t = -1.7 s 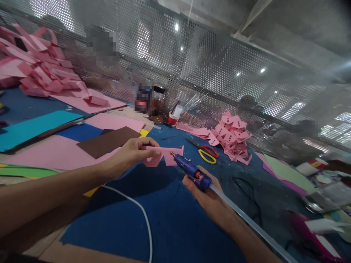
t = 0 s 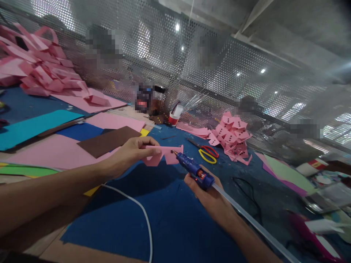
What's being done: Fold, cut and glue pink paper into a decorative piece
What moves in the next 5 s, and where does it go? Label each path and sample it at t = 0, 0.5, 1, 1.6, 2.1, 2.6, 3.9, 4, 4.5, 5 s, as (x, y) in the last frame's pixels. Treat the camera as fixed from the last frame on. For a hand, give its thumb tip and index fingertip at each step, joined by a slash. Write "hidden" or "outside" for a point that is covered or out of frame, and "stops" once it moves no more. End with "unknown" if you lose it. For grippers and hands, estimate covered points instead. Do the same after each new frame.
left hand: (163, 150)/(159, 152) (163, 150)/(160, 152) (163, 152)/(160, 153) (163, 150)/(159, 152) (164, 151)/(159, 152) (164, 151)/(162, 150) (165, 152)/(163, 151) (165, 152)/(165, 151) stops

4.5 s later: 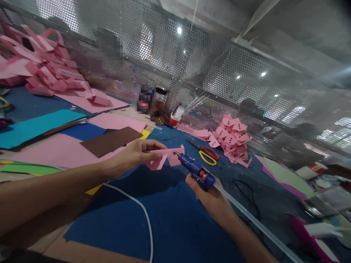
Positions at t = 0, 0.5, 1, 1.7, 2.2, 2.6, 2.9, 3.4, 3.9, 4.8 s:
blue hot glue gun: (196, 171) (196, 171) (194, 173) (192, 175) stops
right hand: (189, 178)/(192, 186) (188, 179)/(191, 185) (187, 179)/(193, 183) (187, 181)/(196, 187) (187, 181)/(197, 188) stops

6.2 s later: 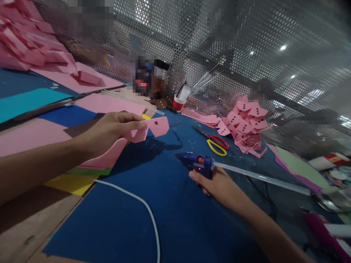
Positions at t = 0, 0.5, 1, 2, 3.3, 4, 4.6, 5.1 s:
pink paper cutout: (149, 126) (149, 127) (149, 128) (156, 145) (156, 145) (156, 147) stops
blue hot glue gun: (197, 162) (195, 161) (201, 164) (193, 178) (192, 178) (190, 178) stops
left hand: (149, 124)/(149, 128) (149, 125)/(150, 128) (151, 126)/(151, 129) (157, 141)/(158, 144) (158, 143)/(158, 146) (158, 144)/(159, 147) stops
right hand: (191, 172)/(193, 175) (189, 171)/(195, 180) (192, 172)/(195, 177) (193, 185)/(190, 182) (193, 186)/(189, 181) stops

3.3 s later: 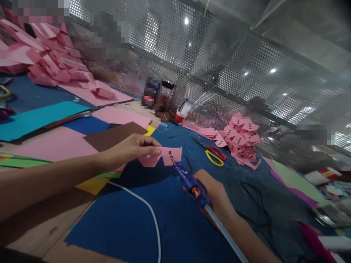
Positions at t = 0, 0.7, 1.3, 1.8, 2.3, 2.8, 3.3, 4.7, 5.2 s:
right hand: (192, 192)/(189, 187) (193, 192)/(188, 187) (193, 193)/(188, 187) (192, 193)/(187, 186) (193, 192)/(187, 186) (188, 190)/(186, 185) (190, 189)/(188, 185) (189, 185)/(191, 185) (188, 184)/(192, 186)

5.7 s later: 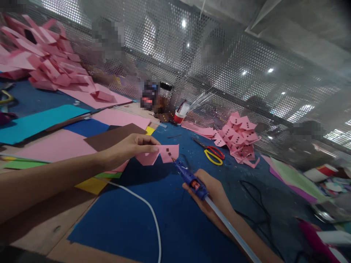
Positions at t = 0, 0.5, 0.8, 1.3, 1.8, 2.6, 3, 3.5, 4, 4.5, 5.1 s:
pink paper cutout: (160, 151) (160, 152) (160, 152) (160, 152) (160, 152) (160, 153) (160, 153) (160, 153) (160, 153) (159, 151) (156, 141)
blue hot glue gun: (191, 180) (192, 179) (192, 179) (192, 180) (192, 180) (190, 180) (190, 180) (190, 180) (190, 180) (199, 174) (214, 179)
left hand: (161, 149)/(160, 151) (161, 149)/(162, 152) (161, 149)/(161, 152) (162, 150)/(161, 153) (162, 150)/(162, 152) (162, 150)/(162, 153) (162, 150)/(162, 153) (161, 150)/(161, 153) (162, 150)/(162, 153) (161, 148)/(160, 151) (157, 140)/(157, 141)
right hand: (186, 184)/(191, 186) (187, 185)/(192, 186) (189, 186)/(192, 186) (189, 186)/(192, 186) (190, 185)/(193, 187) (191, 187)/(194, 189) (194, 190)/(196, 189) (195, 189)/(197, 190) (192, 189)/(196, 190) (191, 181)/(195, 186) (205, 190)/(206, 195)

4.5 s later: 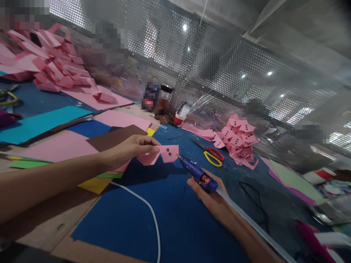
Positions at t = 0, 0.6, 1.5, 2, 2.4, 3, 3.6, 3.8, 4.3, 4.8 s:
pink paper cutout: (160, 152) (157, 142) (157, 143) (161, 150) (161, 152) stops
blue hot glue gun: (199, 175) (213, 180) (203, 198) (214, 187) (201, 175) (197, 177) stops
left hand: (161, 149)/(161, 152) (158, 141)/(157, 142) (157, 141)/(157, 141) (161, 148)/(161, 148) (162, 151)/(160, 153) (163, 153)/(161, 153) (163, 153)/(160, 152) (163, 153)/(160, 153) (163, 154)/(160, 153) (163, 153)/(166, 150)
right hand: (190, 182)/(194, 186) (204, 190)/(206, 195) (199, 210)/(210, 215) (202, 197)/(203, 200) (192, 183)/(194, 187) (188, 181)/(192, 191) stops

